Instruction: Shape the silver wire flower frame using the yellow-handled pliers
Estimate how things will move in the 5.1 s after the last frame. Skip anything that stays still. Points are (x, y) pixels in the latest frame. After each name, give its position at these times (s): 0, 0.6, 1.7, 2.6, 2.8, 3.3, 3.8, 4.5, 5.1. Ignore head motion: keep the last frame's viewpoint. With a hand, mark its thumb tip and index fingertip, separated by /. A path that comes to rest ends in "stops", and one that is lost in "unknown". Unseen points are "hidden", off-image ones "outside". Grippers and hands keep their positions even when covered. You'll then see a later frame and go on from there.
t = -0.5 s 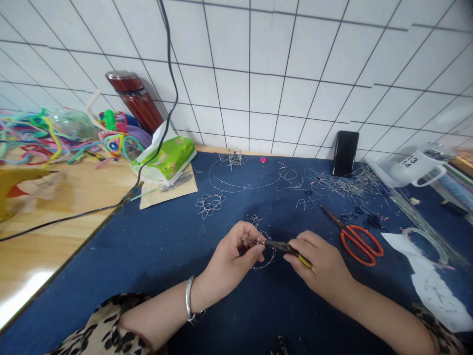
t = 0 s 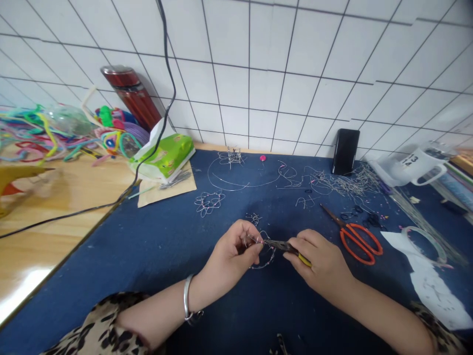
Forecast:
left hand: (261, 244)/(260, 240) (263, 246)/(265, 246) (262, 247)/(264, 247) (260, 248)/(261, 250) stops

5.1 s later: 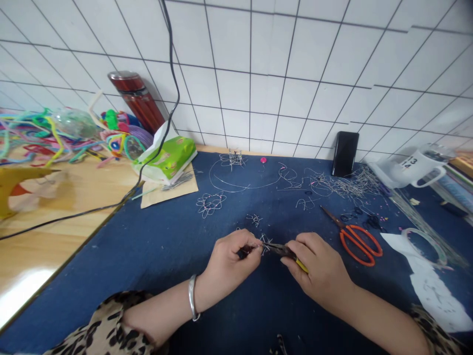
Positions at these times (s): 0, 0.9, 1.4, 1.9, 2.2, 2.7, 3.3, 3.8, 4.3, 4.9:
yellow-handled pliers: (287, 252) (286, 253) (286, 252) (286, 253) (288, 252) (287, 252) (289, 252) (291, 248) (291, 243) (293, 245)
silver wire flower frame: (260, 245) (259, 246) (260, 244) (259, 246) (260, 246) (261, 246) (261, 249) (262, 255) (257, 250) (256, 250)
left hand: (259, 247)/(262, 251) (261, 248)/(260, 253) (260, 248)/(261, 254) (260, 249)/(261, 253) (263, 249)/(264, 251) (262, 248)/(262, 250) (264, 248)/(262, 249) (266, 248)/(268, 251) (259, 236)/(259, 244) (260, 239)/(260, 245)
right hand: (288, 259)/(288, 250) (289, 259)/(283, 250) (288, 260)/(282, 251) (288, 261)/(282, 252) (288, 262)/(282, 253) (289, 260)/(284, 249) (289, 259)/(285, 251) (291, 255)/(287, 246) (291, 251)/(287, 239) (292, 253)/(288, 240)

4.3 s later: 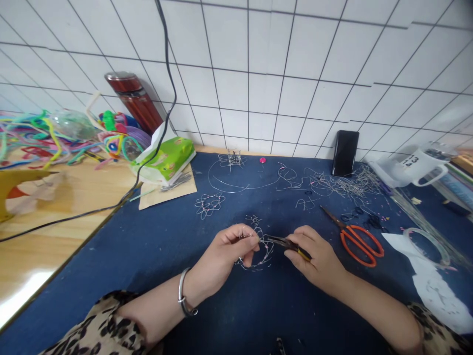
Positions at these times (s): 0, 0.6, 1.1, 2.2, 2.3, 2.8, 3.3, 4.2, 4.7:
yellow-handled pliers: (290, 245) (292, 246) (293, 244) (299, 242) stops
silver wire flower frame: (256, 251) (255, 252) (254, 252) (261, 256) (261, 256) (262, 256) (262, 257) (264, 266) (266, 268)
left hand: (258, 237)/(257, 245) (259, 241)/(259, 247) (258, 241)/(260, 244) (265, 249)/(265, 251) (267, 251)/(266, 253) (267, 251)/(267, 252) (267, 252)/(267, 253) (269, 247)/(270, 261) (271, 256)/(273, 261)
right hand: (290, 252)/(286, 240) (292, 255)/(287, 242) (289, 250)/(289, 236) (272, 265)/(274, 261) (273, 264)/(275, 263) (276, 264)/(277, 266) (277, 261)/(277, 267) (278, 259)/(274, 260) (277, 257)/(274, 258)

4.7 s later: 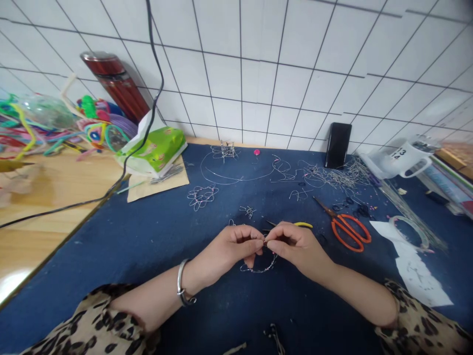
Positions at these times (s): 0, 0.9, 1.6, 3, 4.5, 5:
yellow-handled pliers: (294, 225) (294, 225) (294, 225) (294, 225) (283, 232) (290, 223)
silver wire flower frame: (259, 254) (259, 256) (259, 255) (261, 253) (259, 251) (256, 241)
left hand: (265, 242)/(266, 247) (263, 243)/(262, 246) (262, 234)/(260, 238) (253, 240)/(260, 246) (254, 233)/(258, 238) (250, 225)/(251, 231)
right hand: (271, 243)/(268, 245) (269, 243)/(267, 242) (271, 249)/(272, 238) (273, 251)/(271, 241) (280, 243)/(278, 227) (293, 225)/(293, 225)

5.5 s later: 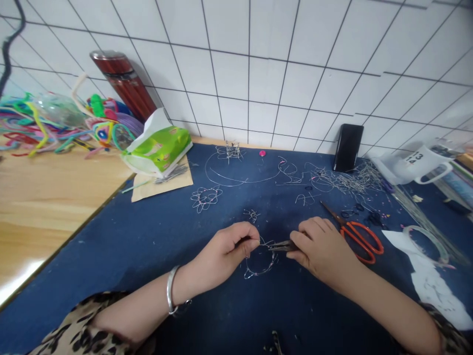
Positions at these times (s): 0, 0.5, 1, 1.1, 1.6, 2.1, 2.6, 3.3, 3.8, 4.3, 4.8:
left hand: (257, 240)/(258, 249) (260, 245)/(260, 254) (258, 245)/(261, 255) (257, 245)/(260, 256) (257, 241)/(259, 251) (260, 244)/(262, 255) (261, 247)/(262, 258) (261, 246)/(262, 258) (261, 246)/(262, 254) (260, 242)/(262, 249) (262, 243)/(263, 249)

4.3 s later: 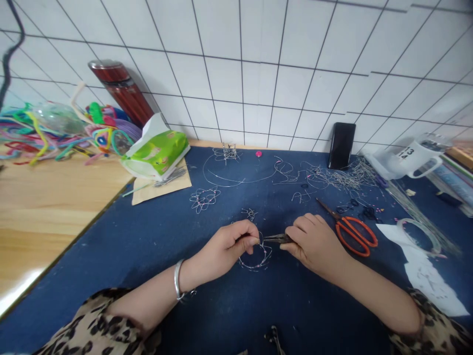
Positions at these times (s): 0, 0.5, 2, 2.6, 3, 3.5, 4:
yellow-handled pliers: (286, 238) (285, 243) (294, 226) stops
silver wire flower frame: (254, 254) (256, 255) (229, 220) (220, 212) (222, 213) (238, 229) (234, 226)
left hand: (256, 237)/(258, 244) (257, 238)/(259, 244) (223, 202)/(227, 204) (212, 195)/(215, 198) (215, 197)/(219, 200) (236, 212)/(240, 215) (229, 207)/(233, 211)
right hand: (283, 246)/(290, 239) (282, 251)/(288, 241) (258, 238)/(255, 237) (234, 226)/(230, 221) (239, 221)/(239, 222) (263, 220)/(262, 224) (259, 236)/(260, 237)

